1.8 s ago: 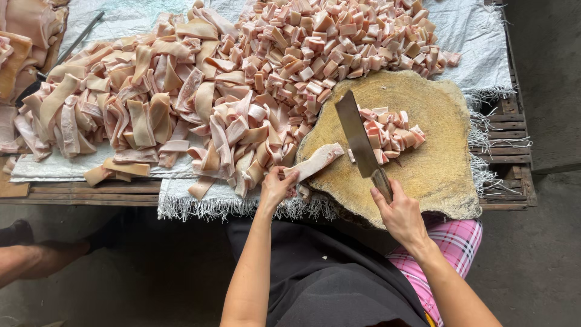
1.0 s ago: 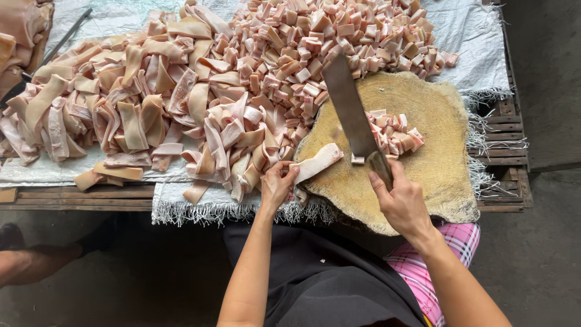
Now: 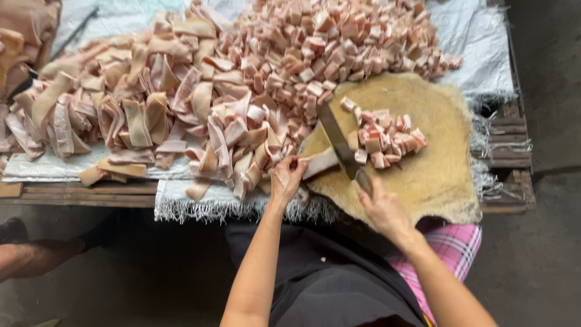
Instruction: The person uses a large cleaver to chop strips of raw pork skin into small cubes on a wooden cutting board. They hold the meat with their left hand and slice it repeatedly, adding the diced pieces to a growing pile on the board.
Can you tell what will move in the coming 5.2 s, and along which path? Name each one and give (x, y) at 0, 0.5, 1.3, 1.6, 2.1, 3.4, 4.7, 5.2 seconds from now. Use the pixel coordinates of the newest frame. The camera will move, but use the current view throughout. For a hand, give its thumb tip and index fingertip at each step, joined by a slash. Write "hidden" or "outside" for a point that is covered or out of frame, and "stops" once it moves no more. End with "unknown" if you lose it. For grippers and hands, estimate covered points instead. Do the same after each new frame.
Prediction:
large steel cleaver: (341, 146) (338, 147) (343, 148) (342, 123) (358, 104) (380, 145) (372, 108) (360, 125)
left hand: (305, 163)/(300, 157) (314, 162)/(309, 158) (318, 160)/(314, 160) (320, 161)/(318, 159) (310, 158)/(307, 150) (269, 147)/(276, 149) (314, 170)/(310, 168) (320, 168)/(316, 166)
right hand: (359, 188)/(370, 179) (353, 188)/(366, 184) (365, 193)/(372, 189) (358, 188)/(365, 183) (369, 186)/(377, 180) (397, 187)/(411, 183) (387, 184)/(394, 175) (380, 188)/(388, 181)

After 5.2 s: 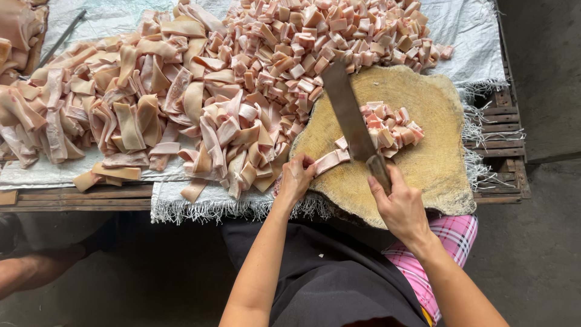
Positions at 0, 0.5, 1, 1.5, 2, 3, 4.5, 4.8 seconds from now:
large steel cleaver: (352, 120) (339, 130) (327, 146) (315, 161) (366, 144) (373, 142) (327, 138) (350, 108)
long wide pork skin strip: hidden hidden hidden hidden hidden (322, 158) (303, 164) (302, 162)
left hand: (314, 164)/(310, 162) (313, 160)/(314, 159) (315, 163)/(312, 160) (252, 147)/(245, 140) (261, 134)/(263, 141) (299, 179)/(298, 175) (279, 170)/(277, 166) (281, 167)/(278, 163)
right hand: (373, 182)/(381, 174) (363, 188)/(371, 181) (352, 188)/(360, 190) (344, 205)/(353, 195) (382, 189)/(395, 189) (386, 188)/(399, 186) (343, 180)/(358, 175) (369, 165)/(376, 166)

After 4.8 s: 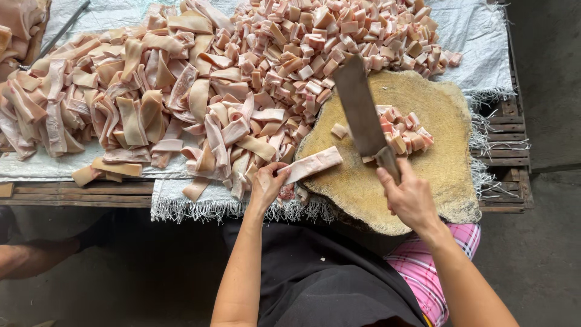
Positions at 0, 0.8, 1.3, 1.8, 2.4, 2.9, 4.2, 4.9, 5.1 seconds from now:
large steel cleaver: (362, 114) (375, 87) (356, 104) (349, 137) (350, 144) (332, 150) (322, 162) (374, 146) (371, 146)
long wide pork skin strip: (310, 165) (315, 167) (312, 167) (312, 170) (319, 168) (321, 168) hidden hidden hidden
pink and tan pork skin strip: (257, 147) (257, 147) (257, 147) (257, 147) (257, 147) (257, 147) hidden (319, 140) (326, 166)
left hand: (288, 169)/(285, 165) (296, 170)/(294, 166) (298, 169)/(296, 166) (302, 169)/(301, 166) (310, 167)/(309, 161) (313, 163)/(310, 160) (273, 162)/(267, 138) (296, 143)/(297, 132) (308, 169)/(303, 158)
right hand: (380, 171)/(386, 173) (379, 175)/(386, 177) (378, 179)/(385, 175) (368, 186)/(372, 183) (370, 191)/(377, 192) (353, 198)/(366, 197) (350, 207)/(356, 204) (389, 191)/(402, 193) (386, 194)/(398, 192)

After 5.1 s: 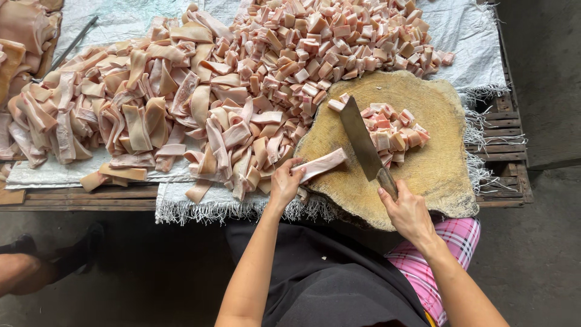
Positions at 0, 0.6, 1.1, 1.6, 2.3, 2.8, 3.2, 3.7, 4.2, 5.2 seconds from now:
large steel cleaver: (363, 143) (334, 141) (333, 145) (327, 147) (327, 145) (318, 154) (337, 139) (360, 149) (365, 144) (353, 125)
pink pork skin strip: hidden hidden hidden hidden hidden hidden hidden hidden (318, 154) (313, 167)
left hand: (304, 168)/(299, 157) (298, 169)/(295, 168) (305, 169)/(301, 168) (310, 166)/(309, 165) (310, 165)/(310, 162) (314, 165)/(312, 162) (277, 156)/(273, 150) (243, 149)/(240, 147) (306, 154)/(313, 153) (297, 171)/(294, 170)
right hand: (379, 189)/(391, 187) (358, 188)/(368, 187) (356, 192)/(366, 192) (347, 191)/(361, 186) (351, 191)/(361, 190) (345, 196)/(357, 190) (364, 199)/(372, 202) (383, 193)/(394, 196) (384, 187)/(396, 189) (374, 180)/(384, 180)

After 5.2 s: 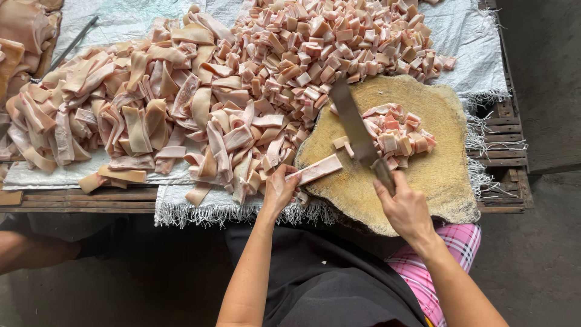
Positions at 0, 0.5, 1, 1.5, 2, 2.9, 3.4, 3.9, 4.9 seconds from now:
large steel cleaver: (356, 129) (347, 137) (339, 147) (340, 152) (330, 144) (329, 157) (329, 141) (370, 151) (369, 151)
pink pork skin strip: (315, 170) (314, 171) (317, 171) (324, 173) (327, 167) (325, 172) hidden hidden hidden
left hand: (299, 174)/(297, 172) (303, 174)/(297, 172) (309, 173)/(304, 173) (316, 173)/(309, 171) (317, 170)/(315, 169) (319, 168)/(317, 164) (251, 157)/(250, 152) (265, 157)/(266, 156) (265, 149)/(263, 152)
right hand: (377, 184)/(386, 184) (368, 183)/(380, 182) (363, 190)/(371, 188) (362, 198)/(370, 200) (355, 198)/(368, 193) (356, 200)/(368, 198) (358, 203)/(365, 202) (391, 196)/(403, 196) (387, 197)/(399, 190)

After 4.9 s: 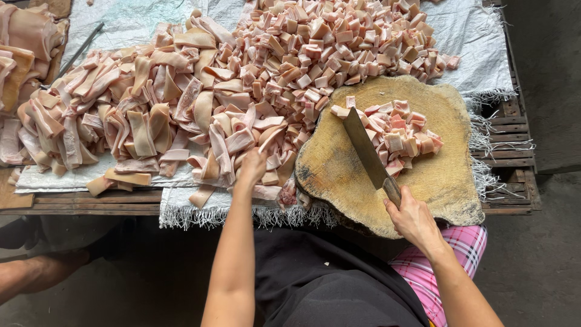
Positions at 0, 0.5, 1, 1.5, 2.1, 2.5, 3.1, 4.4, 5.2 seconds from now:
large steel cleaver: (368, 153) (369, 152) (359, 119) (346, 140) (342, 145) (330, 151) (329, 152) (368, 101) (333, 154)
long pink pork skin strip: (271, 140) (333, 154) (313, 174) (314, 174) (306, 175) (313, 172) (318, 171) (325, 166) (322, 168)
left hand: (265, 150)/(264, 153) (322, 181)/(324, 170) (290, 184)/(286, 178) (293, 183)/(290, 180) (287, 183)/(285, 179) (295, 180)/(293, 176) (302, 177)/(300, 173) (311, 171)/(308, 167) (314, 166)/(315, 163)
right hand: (386, 199)/(398, 192) (386, 198)/(398, 192) (378, 186)/(389, 178) (367, 187)/(378, 180) (368, 188)/(377, 186) (350, 192)/(363, 187) (353, 195)/(366, 191) (378, 180)/(389, 176) (356, 197)/(368, 194)

